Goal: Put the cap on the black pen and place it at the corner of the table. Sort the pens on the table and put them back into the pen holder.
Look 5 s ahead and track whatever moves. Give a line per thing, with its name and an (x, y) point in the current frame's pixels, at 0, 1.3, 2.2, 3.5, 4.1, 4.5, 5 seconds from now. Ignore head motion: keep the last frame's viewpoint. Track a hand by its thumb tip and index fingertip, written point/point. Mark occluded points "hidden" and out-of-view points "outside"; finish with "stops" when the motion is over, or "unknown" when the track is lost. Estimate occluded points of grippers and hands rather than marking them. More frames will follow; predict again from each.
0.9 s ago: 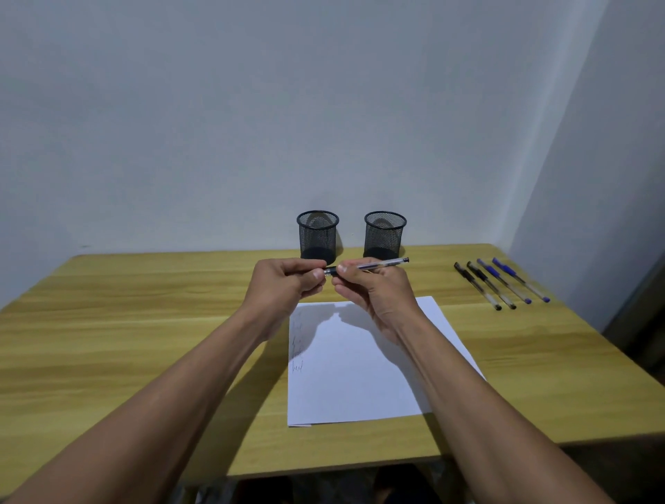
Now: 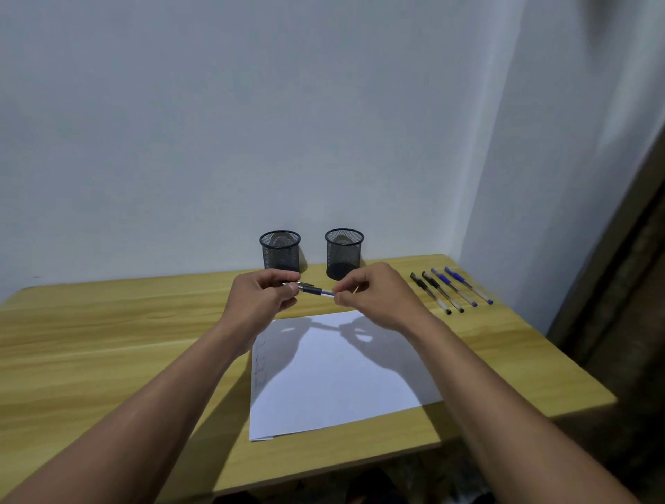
black pen: (322, 292) (432, 301) hidden hidden hidden hidden hidden
bunch of black pens: (436, 293) (436, 293) (444, 289) (430, 280) (432, 276) (425, 247) (349, 190)
pair of blue pens: (461, 287) (461, 287) (464, 283) (475, 296) (476, 298) (474, 278) (405, 206)
left hand: (295, 287)/(298, 280) (417, 328)/(402, 313) (453, 287)/(442, 290) (432, 286)/(433, 276) (429, 279)/(433, 272) (432, 253)/(429, 245) (354, 194)/(354, 188)
right hand: (336, 295)/(334, 294) (440, 296)/(442, 304) (459, 287)/(466, 286) (477, 298)/(468, 293) (472, 301)/(468, 296) (473, 280)/(469, 282) (404, 216)/(401, 212)

